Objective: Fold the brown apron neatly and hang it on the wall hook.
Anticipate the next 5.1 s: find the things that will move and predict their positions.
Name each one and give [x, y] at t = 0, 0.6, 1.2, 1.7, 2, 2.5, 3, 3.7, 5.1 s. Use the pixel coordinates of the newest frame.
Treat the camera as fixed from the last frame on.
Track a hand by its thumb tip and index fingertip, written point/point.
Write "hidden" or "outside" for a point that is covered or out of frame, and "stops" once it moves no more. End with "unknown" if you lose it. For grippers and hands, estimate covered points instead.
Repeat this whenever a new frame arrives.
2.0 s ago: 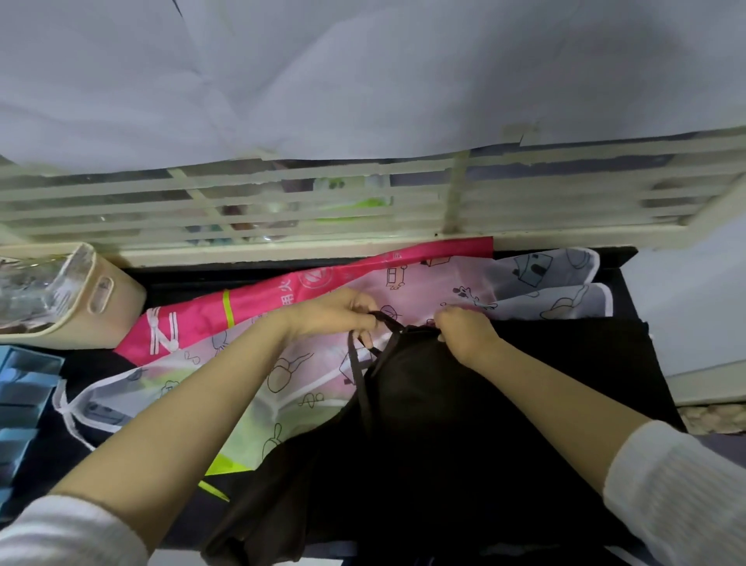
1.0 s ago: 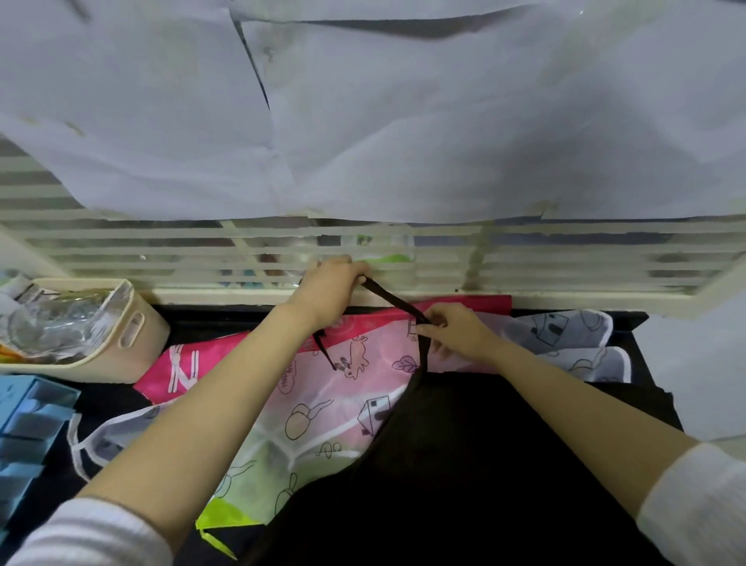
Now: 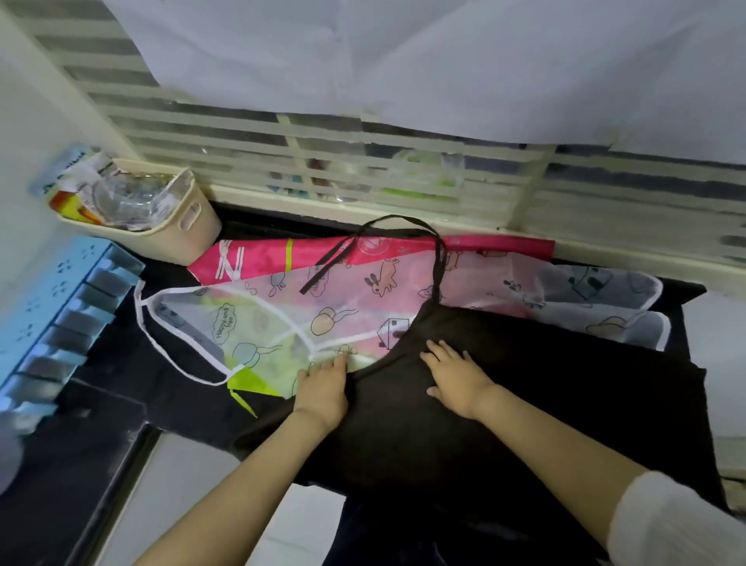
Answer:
brown apron: [484, 403] [481, 403] [435, 397] [413, 406] [403, 403] [410, 398] [395, 400] [395, 397] [382, 391]
left hand: [333, 385]/[342, 358] [327, 396]/[329, 386] [226, 395]/[227, 385] [206, 387]/[211, 372] [169, 344]/[170, 323] [254, 401]/[241, 400] [224, 372]/[222, 379] [223, 389]/[214, 393] [202, 374]/[204, 358]
right hand: [429, 385]/[421, 346] [350, 395]/[341, 386] [356, 366]/[355, 359] [306, 372]/[314, 356] [302, 365]/[312, 354] [285, 367]/[294, 355] [296, 353]/[302, 364] [293, 362]/[303, 368] [242, 386]/[250, 362]

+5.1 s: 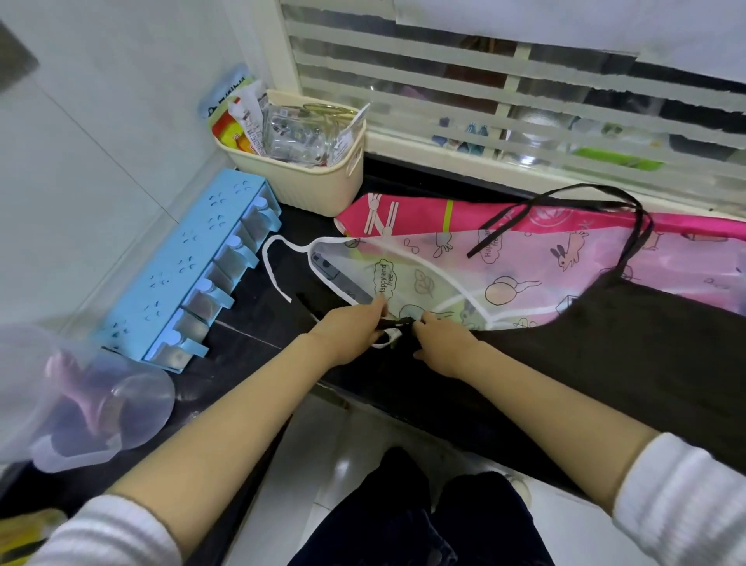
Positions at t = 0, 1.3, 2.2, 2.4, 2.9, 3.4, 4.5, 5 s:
brown apron: [618, 368] [611, 372] [634, 385] [638, 391] [663, 403] [692, 424] [647, 372] [640, 365]
left hand: [380, 329]/[378, 312] [380, 355]/[370, 341] [490, 380]/[499, 362] [616, 458]/[617, 432] [623, 481]/[622, 443] [622, 483]/[634, 474] [646, 337]/[631, 329] [635, 312]/[629, 306]
right hand: [412, 347]/[414, 323] [463, 330]/[454, 313] [629, 422]/[608, 382] [645, 486]/[632, 432] outside outside outside [735, 356]/[720, 336]

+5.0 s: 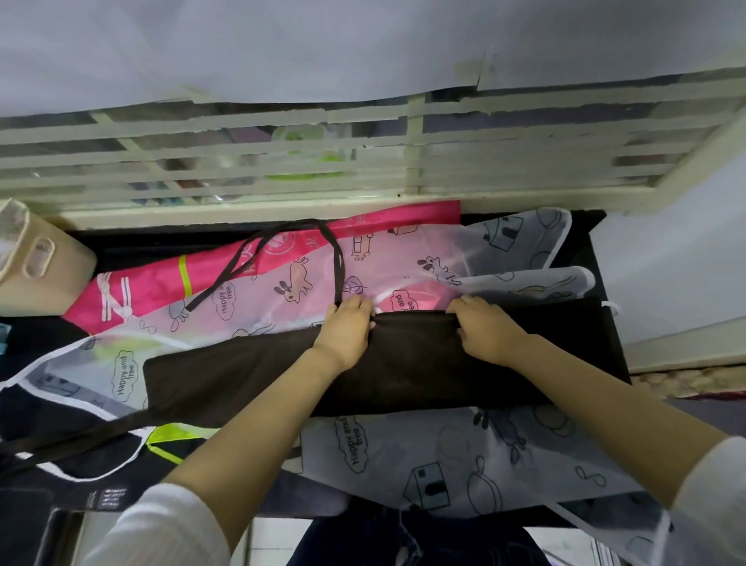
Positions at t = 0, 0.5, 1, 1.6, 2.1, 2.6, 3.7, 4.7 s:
brown apron: [385, 364] [386, 361] [378, 358] [384, 364] [409, 392] [409, 392] [404, 393] [413, 392]
left hand: [368, 316]/[370, 307] [377, 324]/[389, 305] [395, 379]/[405, 345] [364, 402]/[411, 353] [433, 409]/[451, 372] [446, 401]/[452, 362] [377, 333]/[382, 337] [465, 401]/[489, 360]
right hand: [457, 326]/[449, 308] [435, 313]/[440, 300] [439, 405]/[424, 361] [474, 399]/[439, 351] [507, 402]/[498, 360] [573, 377]/[556, 339] [520, 341]/[521, 337] [588, 359]/[578, 323]

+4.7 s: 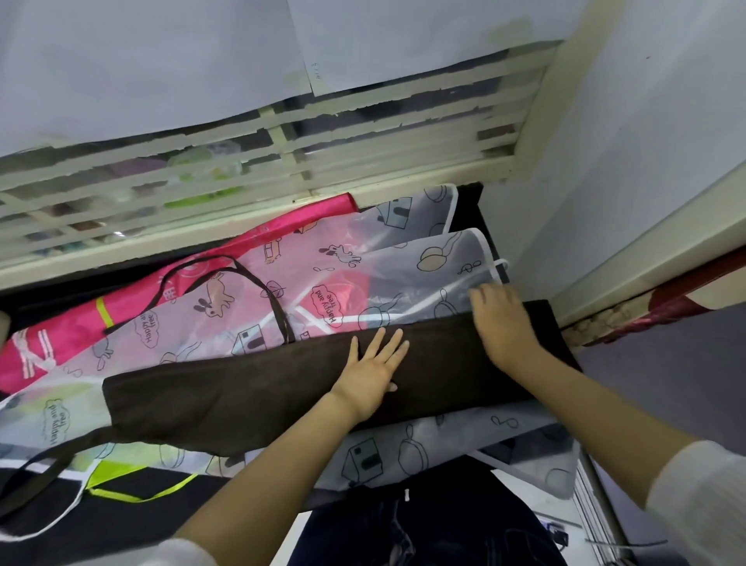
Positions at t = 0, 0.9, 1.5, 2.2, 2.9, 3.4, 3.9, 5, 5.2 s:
left hand: [388, 378]/[405, 336] [281, 338]/[287, 328] [282, 322]/[282, 323] [256, 439]/[253, 448] [276, 450]/[260, 446] [287, 437]/[291, 455] [318, 404]/[293, 377] [443, 384]/[437, 347] [448, 389]/[456, 343]
right hand: [484, 315]/[471, 285] [336, 359]/[310, 331] [335, 362]/[313, 336] [333, 361]/[312, 336] [332, 362]/[312, 336] [332, 361]/[310, 335] [341, 393]/[308, 368] [513, 324]/[529, 278] [523, 337]/[547, 317]

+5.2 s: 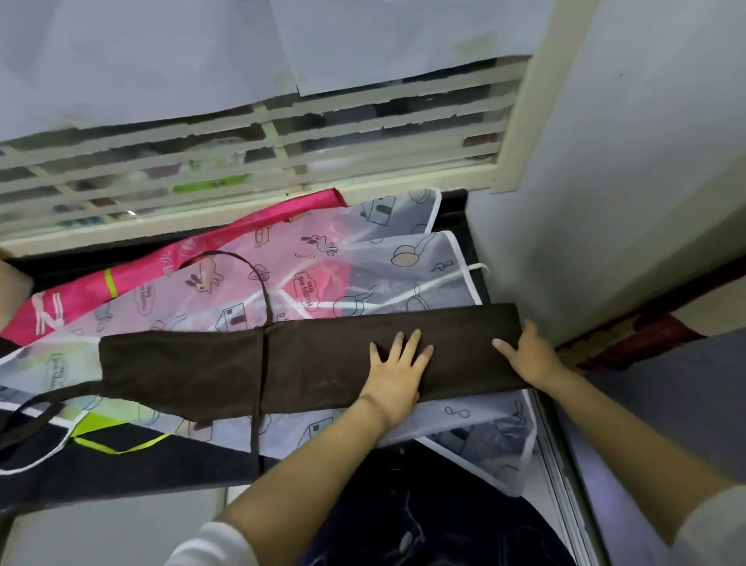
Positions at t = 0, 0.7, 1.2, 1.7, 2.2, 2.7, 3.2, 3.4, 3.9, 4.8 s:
brown apron: [321, 364] [309, 363] [296, 367] [213, 358] [217, 370] [207, 375] [214, 372] [255, 367] [319, 368] [323, 361]
left hand: [413, 382]/[426, 339] [433, 345]/[436, 331] [369, 285]/[378, 292] [177, 308]/[190, 313] [163, 352]/[169, 359] [137, 375]/[134, 357] [248, 372]/[252, 335] [286, 364]/[288, 326] [347, 371]/[355, 336] [248, 365]/[234, 377]
right hand: [494, 340]/[522, 324] [473, 308]/[480, 294] [394, 297]/[388, 293] [265, 321]/[281, 284] [257, 370]/[267, 331] [280, 353]/[299, 322] [297, 335]/[314, 333] [331, 318]/[347, 314] [392, 339]/[386, 308] [313, 366]/[310, 332]

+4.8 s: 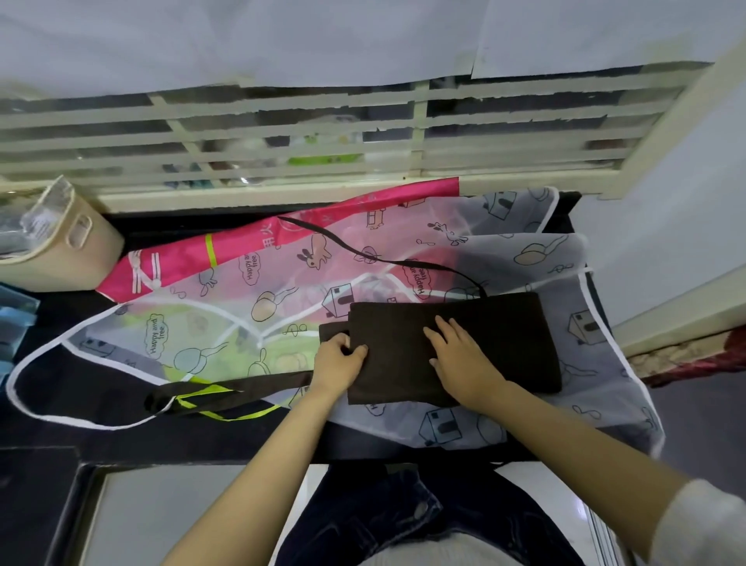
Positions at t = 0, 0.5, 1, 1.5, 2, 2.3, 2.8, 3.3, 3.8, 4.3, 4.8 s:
brown apron: [443, 348] [431, 358] [422, 360] [426, 357] [421, 356] [420, 362] [420, 359] [445, 354] [445, 355] [440, 368] [447, 376]
left hand: [363, 345]/[353, 355] [340, 367]/[326, 374] [318, 376]/[309, 365] [380, 395]/[372, 344] [382, 395]/[373, 341] [399, 369]/[400, 337] [526, 406]/[490, 370] [516, 452]/[488, 425] [468, 449]/[472, 411] [408, 476]/[393, 436] [443, 444]/[449, 449]
right hand: [431, 351]/[425, 318] [417, 360]/[412, 320] [395, 373]/[392, 336] [417, 373]/[406, 334] [470, 349]/[467, 306] [501, 362]/[496, 334] [492, 310]/[488, 290] [525, 354]/[559, 357] [548, 369]/[488, 363] [519, 396]/[476, 377] [511, 404]/[477, 389]

